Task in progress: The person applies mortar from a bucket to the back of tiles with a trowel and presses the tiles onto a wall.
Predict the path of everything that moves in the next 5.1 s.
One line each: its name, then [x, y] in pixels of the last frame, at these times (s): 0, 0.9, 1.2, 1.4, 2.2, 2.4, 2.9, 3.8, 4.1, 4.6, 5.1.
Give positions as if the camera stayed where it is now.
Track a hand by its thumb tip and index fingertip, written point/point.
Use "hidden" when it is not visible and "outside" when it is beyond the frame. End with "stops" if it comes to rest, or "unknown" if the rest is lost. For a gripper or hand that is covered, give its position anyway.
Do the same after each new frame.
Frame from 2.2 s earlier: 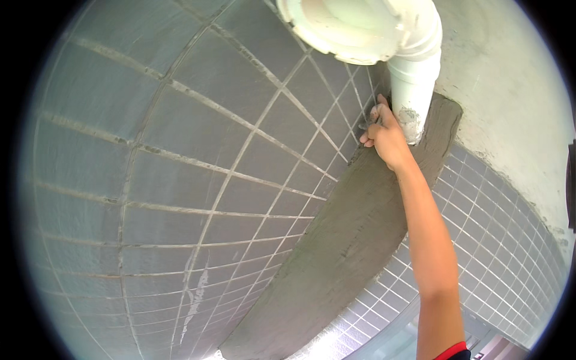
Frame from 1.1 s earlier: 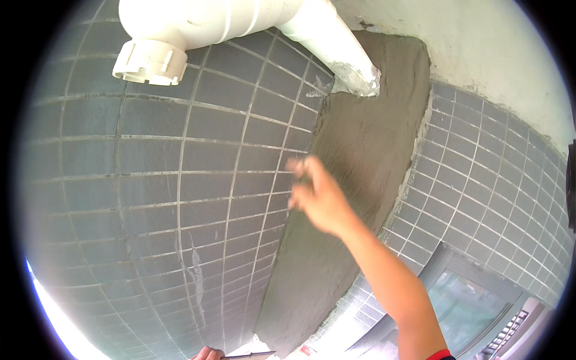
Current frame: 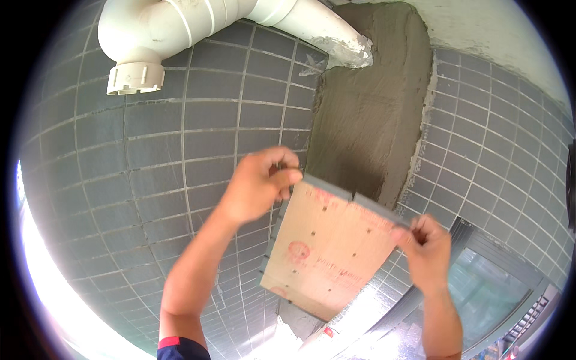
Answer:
paper-faced gray tile sheet: [329, 249] [343, 189] [347, 179] [347, 179] [345, 178] [344, 182] [349, 178] [352, 180] [349, 179] stops
left hand: [298, 176]/[294, 173] [308, 115]/[306, 112] [311, 114]/[310, 111] [313, 115]/[311, 111] [319, 105]/[316, 99] [322, 130]/[323, 126] [353, 156]/[326, 131] [372, 167]/[329, 128] [366, 163]/[336, 129] [358, 160]/[329, 130] [355, 177]/[338, 135]
right hand: [393, 231]/[411, 241] [390, 133]/[405, 144] [388, 126]/[402, 139] [388, 128]/[400, 139] [384, 126]/[395, 133] [386, 127]/[397, 134] [385, 129]/[395, 137] [403, 168]/[408, 161] [323, 190]/[340, 144] [336, 178]/[358, 139] [340, 179]/[359, 139]

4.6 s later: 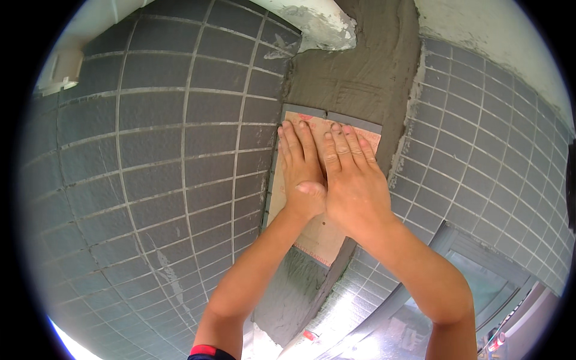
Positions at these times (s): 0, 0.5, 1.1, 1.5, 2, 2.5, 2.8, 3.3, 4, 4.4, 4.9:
left hand: [333, 159]/[299, 123] [330, 179]/[309, 130] [322, 225]/[290, 187] [320, 225]/[289, 186] [331, 235]/[286, 204] [323, 244]/[281, 213] [326, 246]/[283, 215] [325, 246]/[280, 216] [331, 250]/[286, 217] [335, 261]/[293, 224] [348, 295]/[319, 247]
right hand: [306, 182]/[333, 135] [311, 183]/[335, 135] [328, 183]/[339, 134] [331, 185]/[340, 135] [331, 181]/[339, 133] [322, 181]/[332, 131] [290, 189]/[286, 151] [292, 158]/[292, 119] stops

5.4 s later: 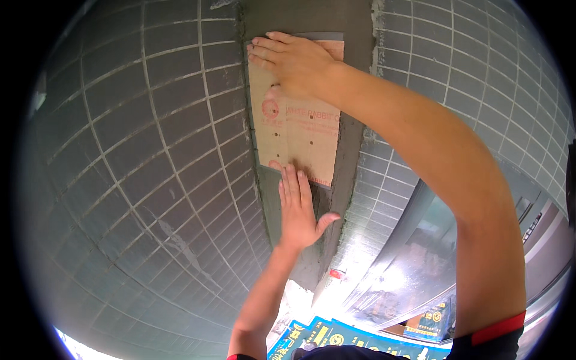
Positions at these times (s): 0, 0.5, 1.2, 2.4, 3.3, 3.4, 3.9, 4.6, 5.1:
left hand: [340, 216]/[300, 171] [324, 124]/[290, 74] [328, 125]/[298, 72] [366, 132]/[313, 64] [290, 351]/[286, 345] [258, 357]/[250, 354] [353, 353]/[347, 354] outside outside
right hand: [270, 90]/[253, 54] [353, 137]/[351, 69] [405, 254]/[413, 232] [387, 331]/[391, 330] outside outside outside outside outside

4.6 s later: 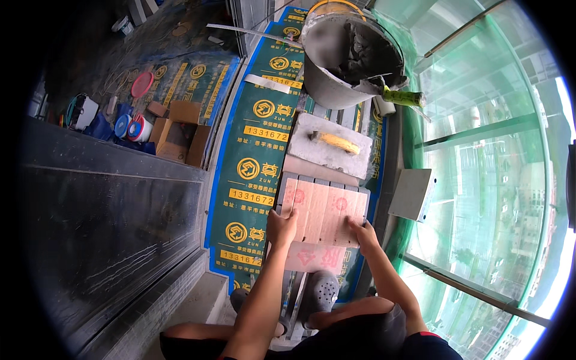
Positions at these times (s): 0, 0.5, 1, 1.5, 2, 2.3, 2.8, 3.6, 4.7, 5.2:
stack of paper-faced gray tile sheets: [322, 211] [314, 208] [315, 210] [310, 221] [336, 231] [319, 176] [323, 186] [325, 178] [310, 206] [310, 206]
left hand: [297, 210]/[275, 211] [281, 204]/[270, 202] [282, 205]/[267, 201] [274, 205]/[274, 190] [292, 229]/[301, 195] [270, 182]/[270, 144] [284, 200]/[282, 166] [281, 187]/[280, 153] [261, 201]/[255, 182] [283, 186]/[261, 183]
right hand: [349, 218]/[352, 216] [355, 204]/[351, 206] [349, 205]/[344, 196] [335, 239]/[348, 216] [368, 265]/[381, 219] [366, 206]/[371, 171] [357, 209]/[363, 184] [361, 201]/[371, 178] [363, 223]/[367, 213] [391, 92]/[392, 77]

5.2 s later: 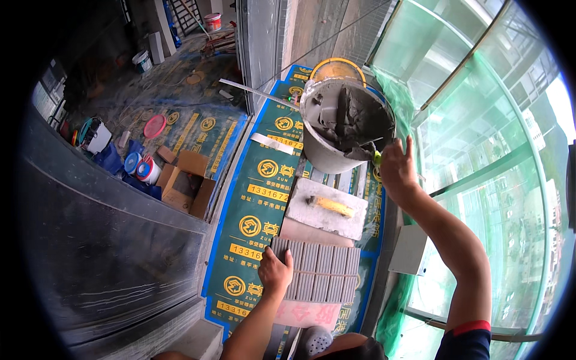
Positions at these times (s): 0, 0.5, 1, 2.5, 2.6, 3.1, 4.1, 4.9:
green-handled steel trowel: [367, 154] [376, 136] [379, 145] [339, 267] [351, 266] [338, 287] [287, 302] [296, 287]
left hand: [287, 253]/[267, 248] [289, 255]/[268, 250] [288, 254]/[267, 250] [263, 247]/[266, 250] [262, 247]/[264, 250] [267, 242]/[267, 246] [225, 231]/[238, 237] outside
right hand: [387, 161]/[387, 146] [407, 146]/[409, 146] [407, 159]/[413, 158] [336, 292]/[345, 294] [353, 285]/[356, 294] [350, 307]/[344, 319] [308, 315]/[307, 329] [315, 317]/[328, 309]

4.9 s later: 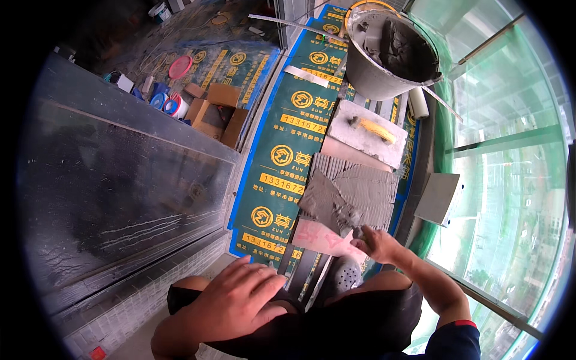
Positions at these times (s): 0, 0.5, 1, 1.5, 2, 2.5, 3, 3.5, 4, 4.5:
green-handled steel trowel: [337, 210] [372, 147] [368, 147] [341, 190] [334, 220] [333, 205] [410, 221] [407, 232] [333, 209] [349, 177]
left hand: [286, 315]/[285, 282] [275, 279]/[269, 252] unknown
right hand: [354, 242]/[365, 237] [376, 176]/[390, 177] [378, 172]/[388, 180] [358, 209]/[357, 230] [346, 240]/[357, 245] [337, 241]/[347, 239] [407, 245]/[401, 254] [404, 254]/[397, 262] [354, 228]/[354, 246] [379, 205]/[375, 220]

